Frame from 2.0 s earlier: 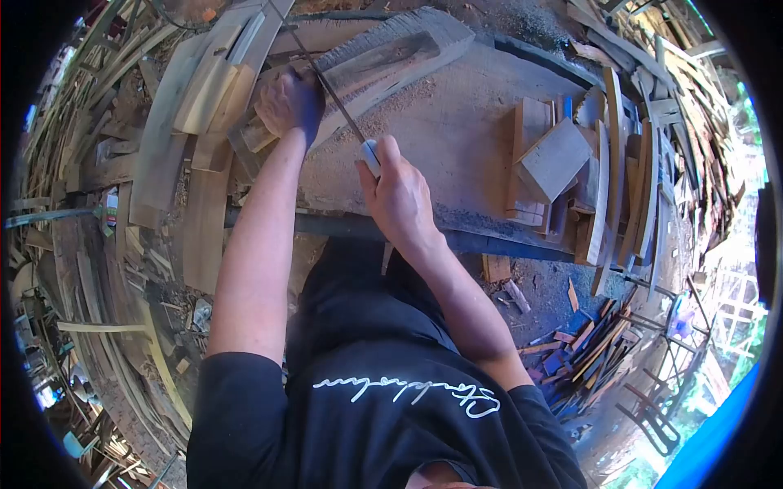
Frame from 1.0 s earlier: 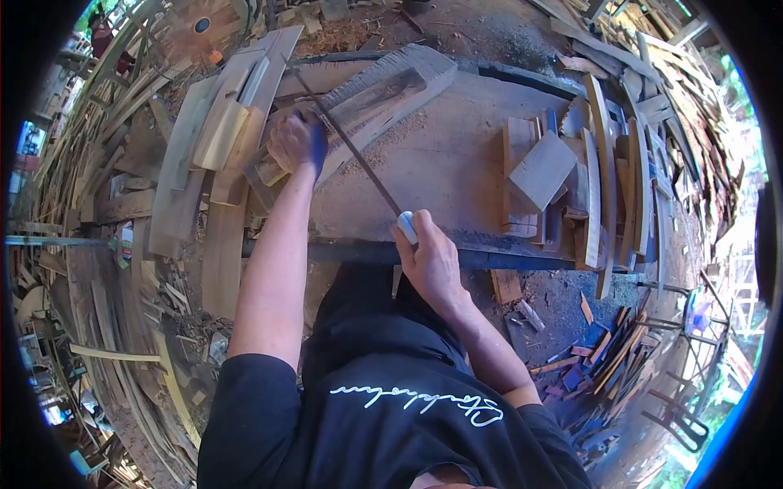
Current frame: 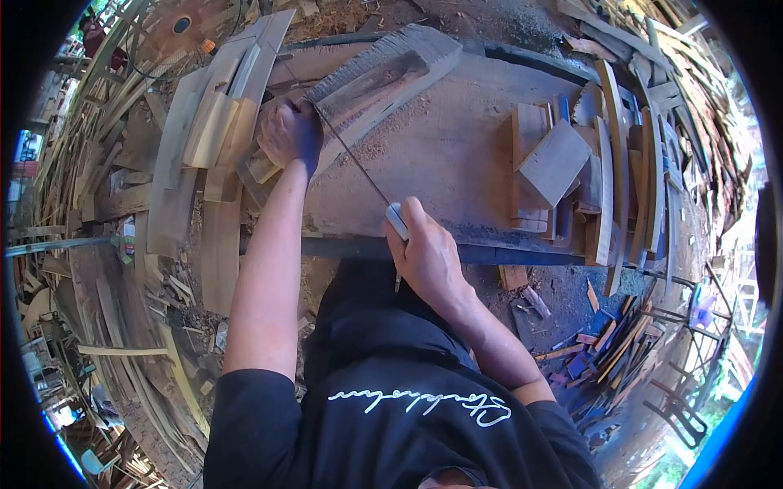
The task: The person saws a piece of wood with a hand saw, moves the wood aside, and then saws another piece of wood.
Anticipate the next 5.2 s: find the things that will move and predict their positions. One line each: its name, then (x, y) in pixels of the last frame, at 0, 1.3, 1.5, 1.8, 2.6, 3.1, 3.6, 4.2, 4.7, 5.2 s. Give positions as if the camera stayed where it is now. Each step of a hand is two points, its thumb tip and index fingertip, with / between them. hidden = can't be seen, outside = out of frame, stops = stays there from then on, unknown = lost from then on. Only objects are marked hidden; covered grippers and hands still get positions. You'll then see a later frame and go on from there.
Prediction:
hand saw with pale handle: (345, 148) (341, 150) (337, 149) (318, 112) (316, 112) (351, 141) (346, 151) (319, 114) (336, 137) (349, 153)
right hand: (388, 227)/(404, 218) (386, 238)/(403, 231) (386, 246)/(400, 243) (362, 199)/(377, 192) (364, 187)/(378, 180) (405, 237)/(427, 237) (390, 240)/(409, 235) (358, 187)/(373, 178) (379, 212)/(396, 204) (403, 249)/(417, 240)

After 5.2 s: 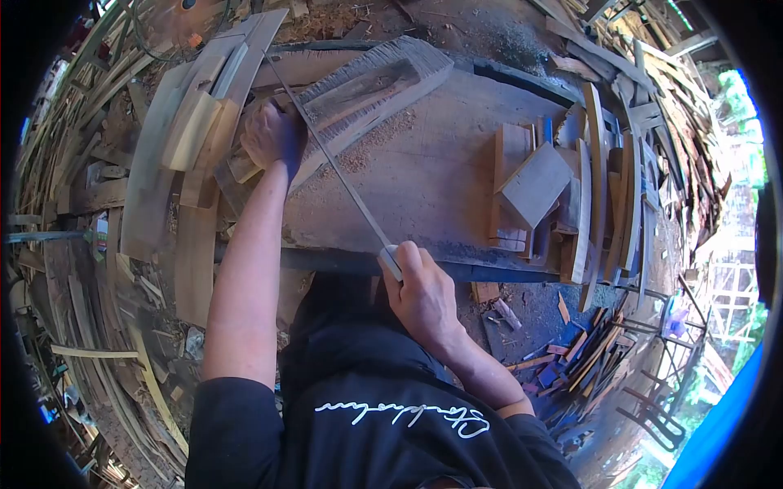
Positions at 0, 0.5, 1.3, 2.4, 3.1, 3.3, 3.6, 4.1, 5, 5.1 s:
hand saw with pale handle: (335, 167) (338, 163) (323, 147) (323, 147) (313, 129) (323, 150) (312, 127) (316, 130) (337, 165) (360, 193)
right hand: (386, 268)/(401, 260) (396, 269)/(411, 262) (376, 244)/(384, 226) (379, 247)/(392, 238) (356, 211)/(366, 196) (374, 245)/(382, 233) (355, 204)/(368, 198) (363, 224)/(374, 210) (386, 266)/(399, 258) (409, 304)/(426, 301)

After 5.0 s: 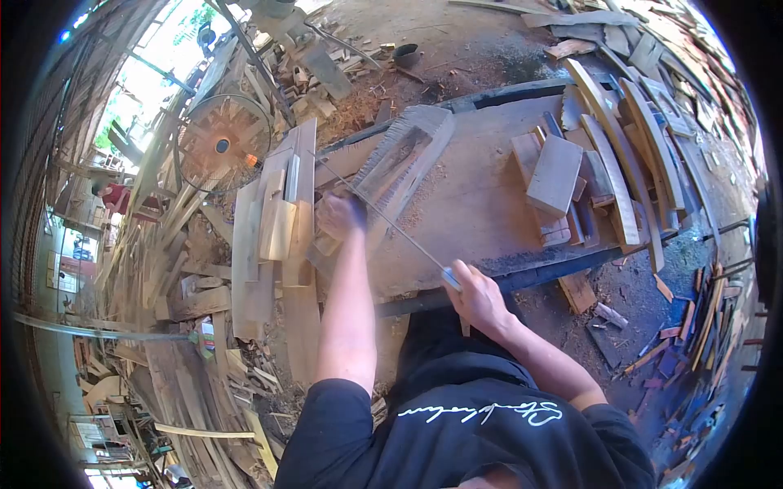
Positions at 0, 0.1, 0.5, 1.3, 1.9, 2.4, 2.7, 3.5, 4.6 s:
hand saw with pale handle: (389, 221) (411, 235) (499, 235) (442, 238) (376, 221) (363, 211) (384, 226) (364, 216) (374, 224)
left hand: (341, 195)/(337, 200) (338, 195)/(335, 199) (361, 204)/(347, 198) (364, 213)/(346, 201) (338, 192)/(339, 199) (337, 199)/(342, 203) (336, 200)/(338, 202) (345, 195)/(341, 196) (340, 194)/(342, 192)
right hand: (451, 286)/(457, 276) (476, 310)/(489, 303) (533, 337)/(545, 338) (503, 339)/(514, 333) (427, 272)/(437, 265) (415, 267)/(425, 259) (433, 286)/(443, 278) (417, 271)/(427, 260) (435, 292)/(447, 285)

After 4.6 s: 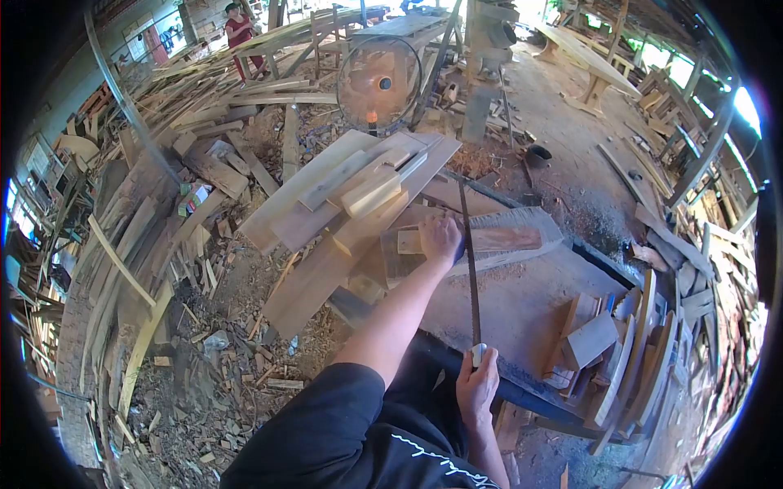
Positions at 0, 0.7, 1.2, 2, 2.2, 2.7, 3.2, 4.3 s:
hand saw with pale handle: (471, 269) (469, 237) (471, 246) (474, 242) (477, 272) (477, 268) (477, 247) (479, 269)
right hand: (469, 353)/(481, 355) (471, 308)/(482, 309) (470, 318)/(482, 317) (472, 309)/(484, 310) (471, 342)/(484, 341) (470, 332)/(484, 331) (470, 308)/(484, 305) (471, 341)/(485, 338)

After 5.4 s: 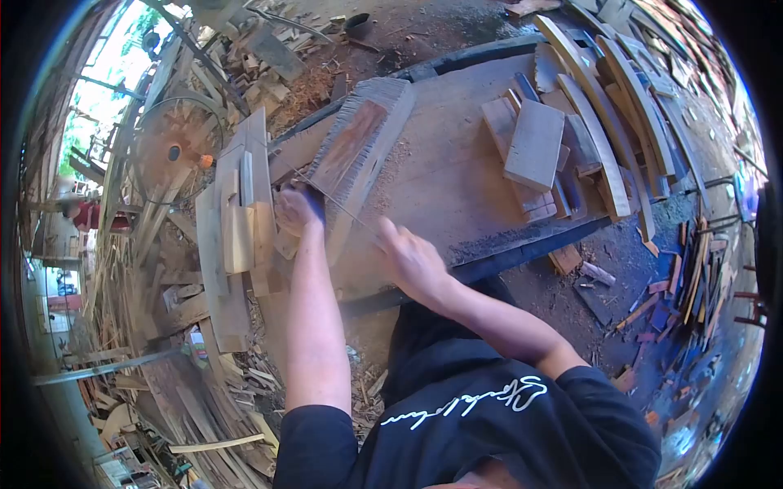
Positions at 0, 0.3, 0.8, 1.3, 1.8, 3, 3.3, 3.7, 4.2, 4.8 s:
hand saw with pale handle: (333, 203) (324, 192) (317, 186) (332, 194) (346, 206) (335, 196) (321, 187) (324, 185) (324, 186) (345, 201)
right hand: (377, 250)/(388, 237) (368, 239)/(380, 229) (364, 234)/(372, 224) (373, 245)/(386, 236) (408, 271)/(416, 256) (382, 246)/(389, 238) (359, 235)/(371, 223) (360, 226)/(372, 216) (370, 231)/(376, 215) (401, 263)/(411, 248)

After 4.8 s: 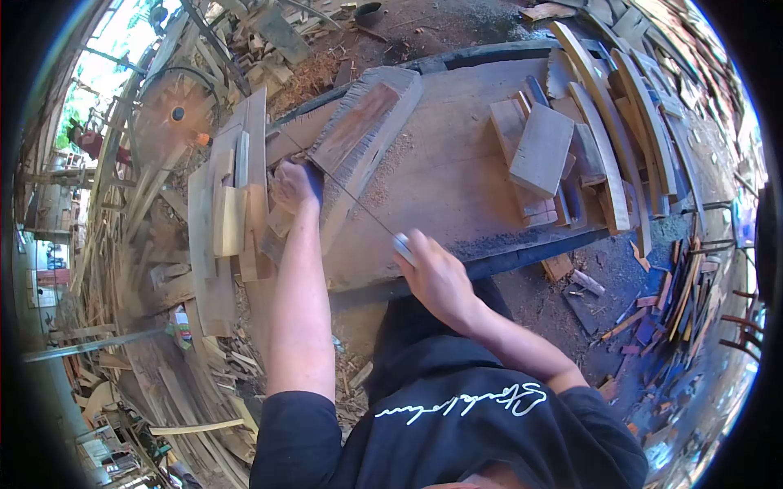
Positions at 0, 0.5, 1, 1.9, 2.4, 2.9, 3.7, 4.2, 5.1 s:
hand saw with pale handle: (344, 191) (327, 174) (356, 204) (332, 189) (331, 195) (320, 186) (338, 202) (301, 171) (346, 203)
right hand: (397, 259)/(409, 244) (363, 233)/(375, 219) (403, 269)/(418, 260) (387, 250)/(396, 238) (387, 259)/(390, 239) (370, 239)/(381, 223) (393, 263)/(405, 250) (357, 222)/(369, 211) (407, 275)/(419, 265)

